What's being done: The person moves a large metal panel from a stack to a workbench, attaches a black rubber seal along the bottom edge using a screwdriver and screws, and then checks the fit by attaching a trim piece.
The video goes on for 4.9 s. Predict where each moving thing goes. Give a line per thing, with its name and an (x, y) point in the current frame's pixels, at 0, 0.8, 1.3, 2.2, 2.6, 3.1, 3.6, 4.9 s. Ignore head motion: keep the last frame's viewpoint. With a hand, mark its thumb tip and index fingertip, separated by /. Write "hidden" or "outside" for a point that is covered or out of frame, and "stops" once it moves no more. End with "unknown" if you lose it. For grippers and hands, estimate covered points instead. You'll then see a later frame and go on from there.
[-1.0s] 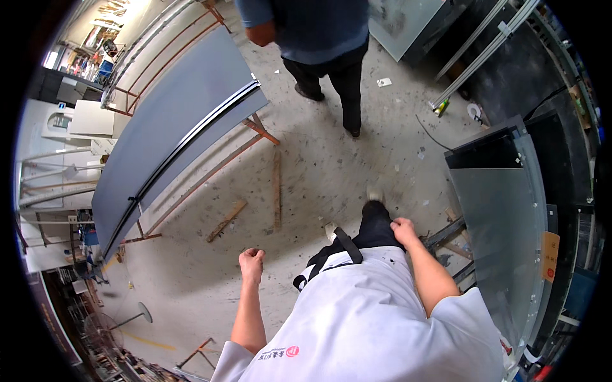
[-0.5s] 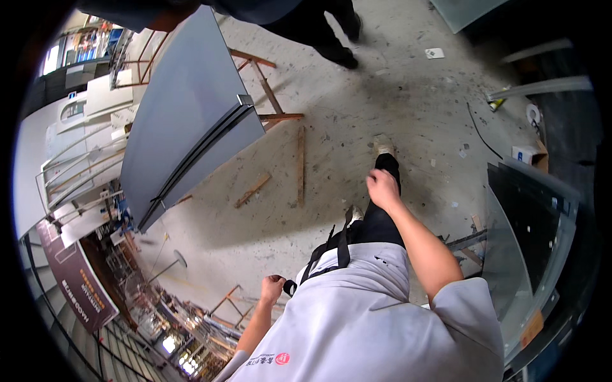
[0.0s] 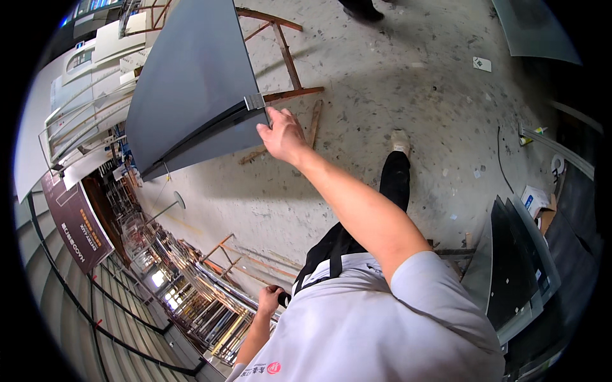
long black trim strip with metal end brackets: (193, 135) (201, 134) (194, 131) (225, 77) (225, 77) (225, 77) (225, 77) (137, 178)
left hand: (282, 290)/(284, 292) (300, 287)/(303, 286) (306, 264)/(310, 264) (266, 258)/(269, 258) (224, 239)/(227, 239) (174, 218)/(176, 218) (147, 192)/(148, 190) (138, 184)/(137, 180)
right hand: (261, 125)/(271, 111) (266, 95)/(276, 93) (271, 74)/(278, 68) (226, 181)/(230, 179) (168, 200)/(171, 197) (158, 195)/(160, 193) (146, 183)/(147, 177) (146, 174)/(148, 174)

